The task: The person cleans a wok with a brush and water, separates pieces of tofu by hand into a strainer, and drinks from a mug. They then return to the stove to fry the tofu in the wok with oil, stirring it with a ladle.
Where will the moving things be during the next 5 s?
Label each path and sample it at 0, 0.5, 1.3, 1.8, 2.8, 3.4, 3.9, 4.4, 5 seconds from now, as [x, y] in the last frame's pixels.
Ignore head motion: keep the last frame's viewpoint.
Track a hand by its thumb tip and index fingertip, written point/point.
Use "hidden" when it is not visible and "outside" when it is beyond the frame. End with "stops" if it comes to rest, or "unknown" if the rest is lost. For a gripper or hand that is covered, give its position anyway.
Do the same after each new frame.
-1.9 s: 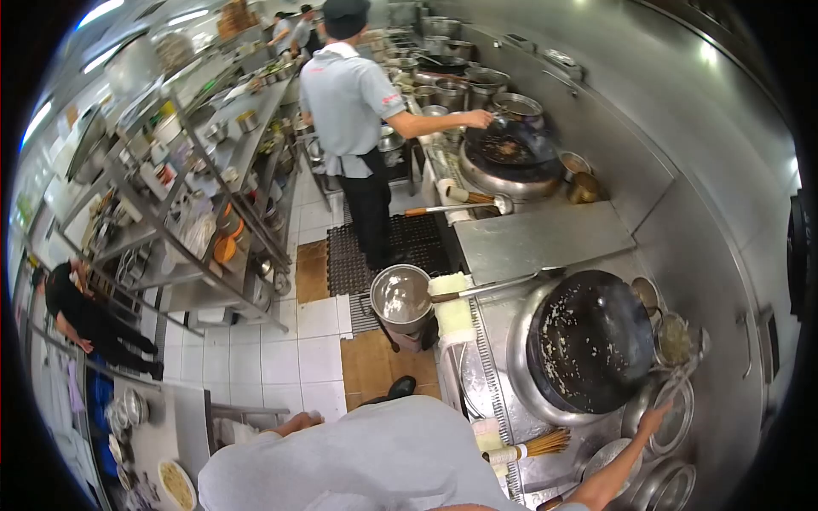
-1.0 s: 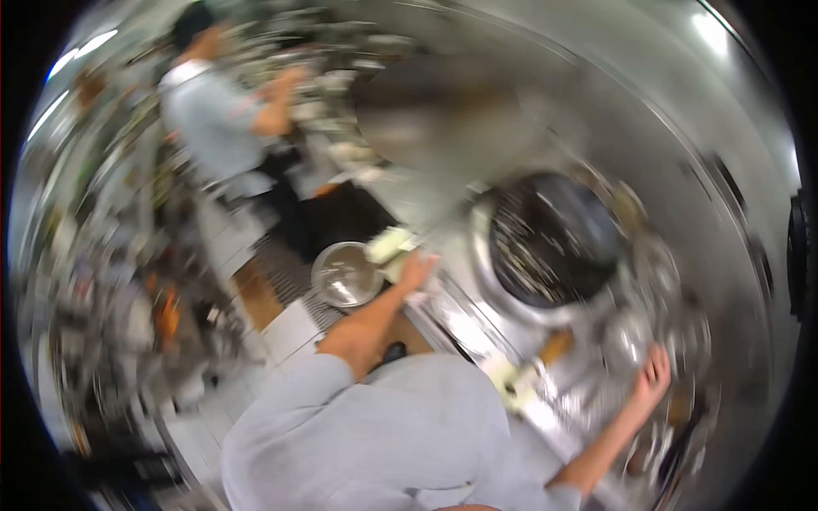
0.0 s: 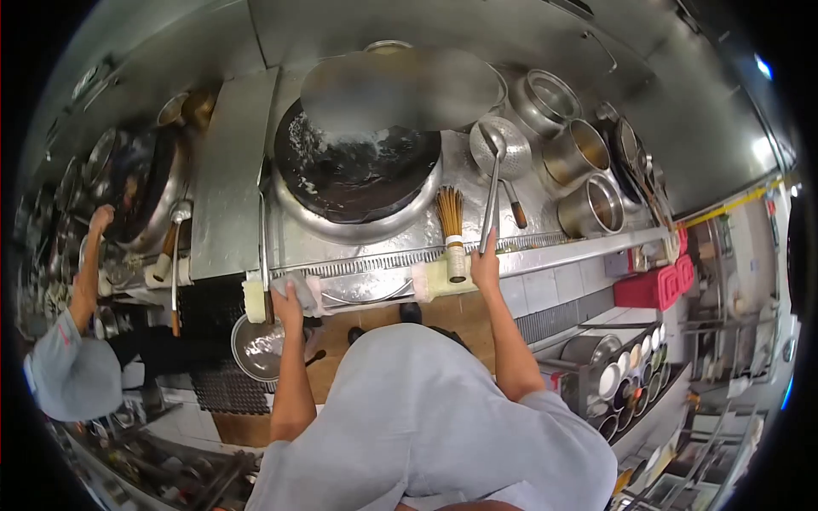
large black wok: [358, 153] [358, 153] [358, 153] [358, 153] [346, 159] [392, 139] [378, 193] [369, 150] [360, 152]
long steel ladle with wooden grip: [492, 198] [508, 216] [508, 216] [508, 216] [508, 216] [508, 216] [508, 216] [505, 210] [492, 120]
bamboo wok brush: [452, 233] [452, 233] [400, 124] [366, 128] [404, 157] [426, 225] [467, 205] [461, 222] [461, 222]
left hand: [291, 282]/[276, 280] [345, 236]/[335, 214] [378, 249]/[373, 225] [267, 386]/[262, 380] [379, 235]/[374, 236] [407, 210]/[398, 212] [362, 267]/[346, 284] [380, 228]/[368, 236] [613, 413]/[654, 415]
right hand: [474, 252]/[496, 228] [462, 259]/[480, 243] [413, 141]/[414, 120] [367, 151]/[384, 125] [440, 196]/[437, 157] [463, 251]/[445, 226] [472, 225]/[478, 218] [508, 273]/[516, 263] [491, 157]/[493, 159]

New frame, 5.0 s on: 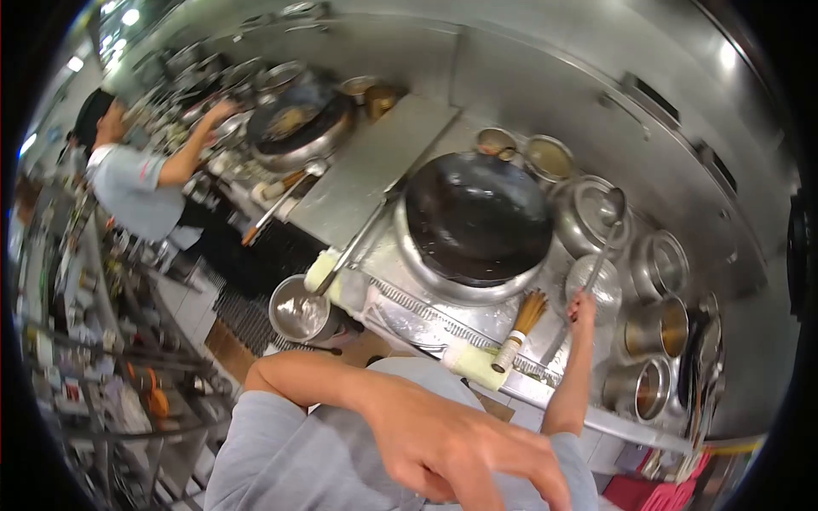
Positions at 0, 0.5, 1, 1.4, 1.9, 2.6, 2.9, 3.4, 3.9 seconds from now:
long steel ladle with wooden grip: [601, 258] [590, 231] [626, 257] [580, 298] [564, 299] [601, 240] [597, 241] [572, 263] [472, 264]
left hand: outside [473, 499]/outside [438, 366]/[468, 356] [451, 278]/[449, 271] [451, 279]/[448, 279] [302, 407]/[296, 408] [332, 348]/[327, 353] [442, 293]/[448, 271] [446, 277]/[462, 284]
right hand: [579, 289]/[579, 292] [592, 244]/[591, 247] [625, 273]/[621, 269] [580, 348]/[571, 334] [520, 355]/[533, 344] [604, 249]/[600, 248] [594, 252]/[593, 255] [589, 303]/[575, 293] [482, 331]/[492, 320]

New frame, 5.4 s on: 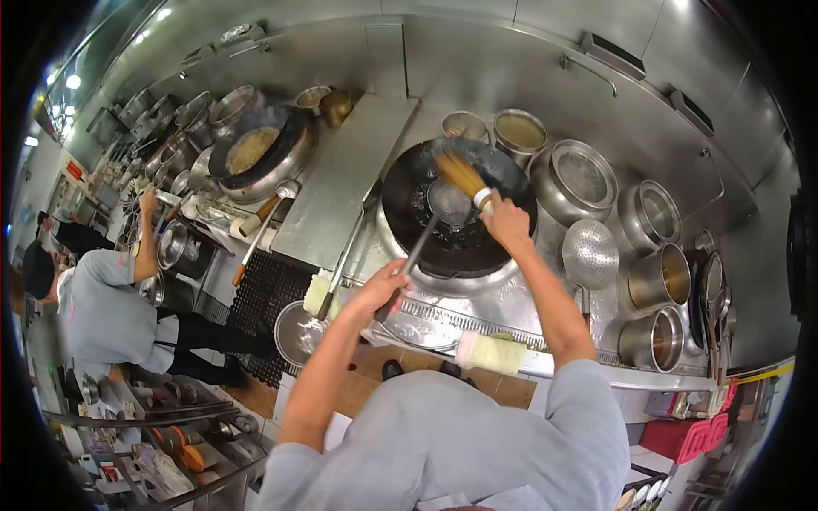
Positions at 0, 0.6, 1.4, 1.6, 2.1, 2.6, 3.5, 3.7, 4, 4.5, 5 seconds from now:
long steel ladle with wooden grip: [422, 243] [392, 244] [386, 244] [393, 252] [391, 236] [385, 204] [538, 307] [550, 307] stops
bamboo wok brush: [470, 187] [483, 210] [512, 215] [522, 208] [529, 224] [502, 265] [574, 285] [497, 249] [445, 191] [459, 259] [514, 219]
left hand: [400, 275]/[404, 261] [344, 283]/[342, 270] [324, 277]/[319, 263] [323, 273]/[320, 262] [341, 295]/[332, 284] [350, 279]/[346, 276] [521, 336]/[524, 321] [500, 356]/[511, 343] [373, 358]/[371, 339] [406, 313]/[402, 293] [450, 286]/[440, 290]
right hand: [482, 219]/[492, 193] [510, 242]/[517, 216] [522, 256]/[532, 224] [544, 240]/[544, 207] [541, 266]/[549, 237] [500, 315]/[519, 284] [550, 328]/[575, 311] [518, 267]/[522, 243] [455, 215]/[469, 193] [483, 277]/[484, 254] [521, 272]/[541, 237]

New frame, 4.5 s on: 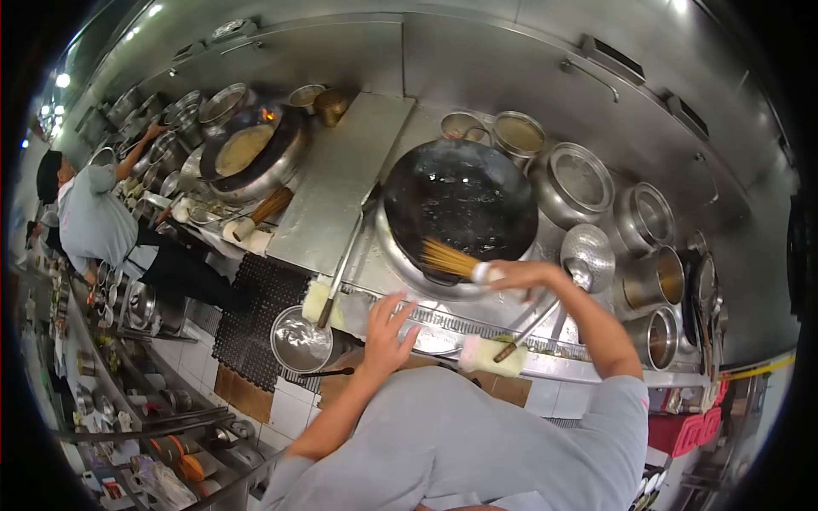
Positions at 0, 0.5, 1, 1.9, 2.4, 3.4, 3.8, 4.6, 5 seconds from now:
large black wok: [459, 210] [459, 209] [457, 236] [451, 268] [467, 211] stops
long steel ladle with wooden grip: [546, 313] [546, 313] [546, 313] [546, 313] [546, 313] [563, 305] [599, 217] [590, 233] [574, 242]
bamboo wok brush: [465, 266] [521, 227] [462, 312] [502, 326] stops
left hand: [416, 323]/[412, 303] [456, 293]/[446, 297] [440, 329]/[428, 328] [434, 345]/[419, 353] [461, 291]/[451, 290] [476, 376]/[479, 361] [383, 387]/[380, 373] [455, 291]/[454, 283] [438, 282]/[433, 282]
right hand: [490, 284]/[489, 260] [528, 279]/[547, 245] [486, 345]/[484, 310] [491, 362]/[490, 361] [496, 356]/[487, 354] [547, 310]/[550, 312] [587, 231]/[587, 234] [606, 246]/[592, 242] [583, 276]/[580, 273]

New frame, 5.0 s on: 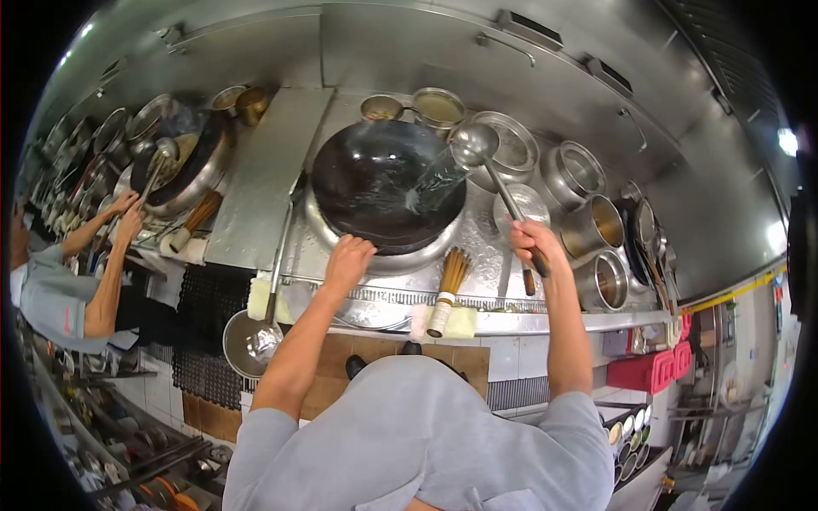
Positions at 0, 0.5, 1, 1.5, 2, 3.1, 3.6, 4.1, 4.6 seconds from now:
large black wok: [389, 187] [392, 182] [397, 183] [394, 184] [408, 181] [391, 186] stops
long steel ladle with wooden grip: [502, 192] [518, 165] [535, 168] [510, 198] [529, 166] [485, 185] [538, 171] [546, 171] [572, 226]
left hand: [375, 252]/[370, 253] [372, 250]/[370, 245] [371, 261]/[370, 244] [370, 254]/[366, 248] [362, 269]/[360, 255] [373, 253]/[369, 249] [413, 268]/[412, 253] [511, 272]/[512, 279] [531, 245]/[527, 247]
right hand: [517, 223]/[514, 221] [503, 184]/[507, 190] [542, 179]/[534, 177] [527, 218]/[519, 217] [519, 193]/[522, 187] [500, 195]/[493, 198] [534, 189]/[530, 188] [547, 187]/[545, 186] [568, 257]/[564, 250]

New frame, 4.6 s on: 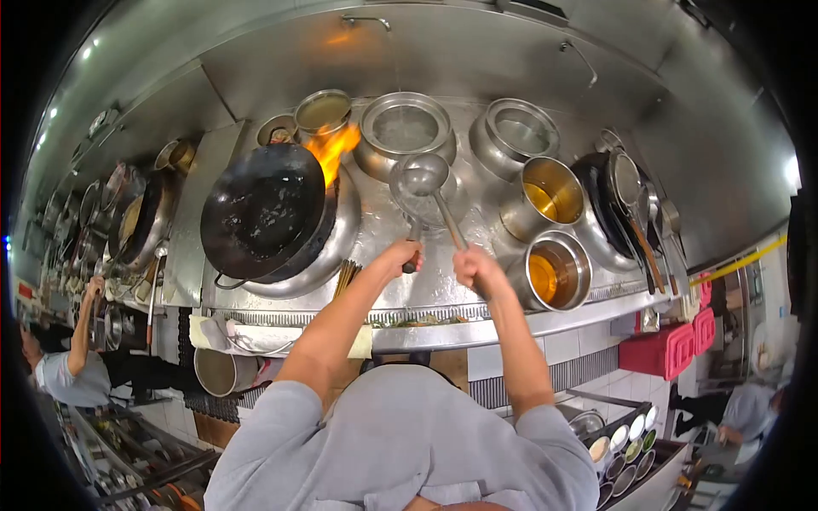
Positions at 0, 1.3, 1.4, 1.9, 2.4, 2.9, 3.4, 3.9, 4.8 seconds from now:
long steel ladle with wooden grip: [446, 217] [514, 343] [533, 369] outside outside outside outside [282, 303] [344, 251]
perforated steel skimmer with wooden handle: [421, 198] [419, 223] stops
left hand: [421, 246]/[418, 249] [391, 404]/[406, 393] [400, 439]/[419, 428] [410, 490]/[412, 484] [399, 496]/[398, 491] [392, 497]/[388, 492] [366, 471]/[366, 468] [296, 408]/[305, 403] [291, 419]/[305, 411]
right hand: [460, 257]/[458, 247] [462, 397]/[479, 392] [473, 425]/[489, 421] outside outside outside outside [288, 341]/[290, 333] [343, 301]/[359, 277]

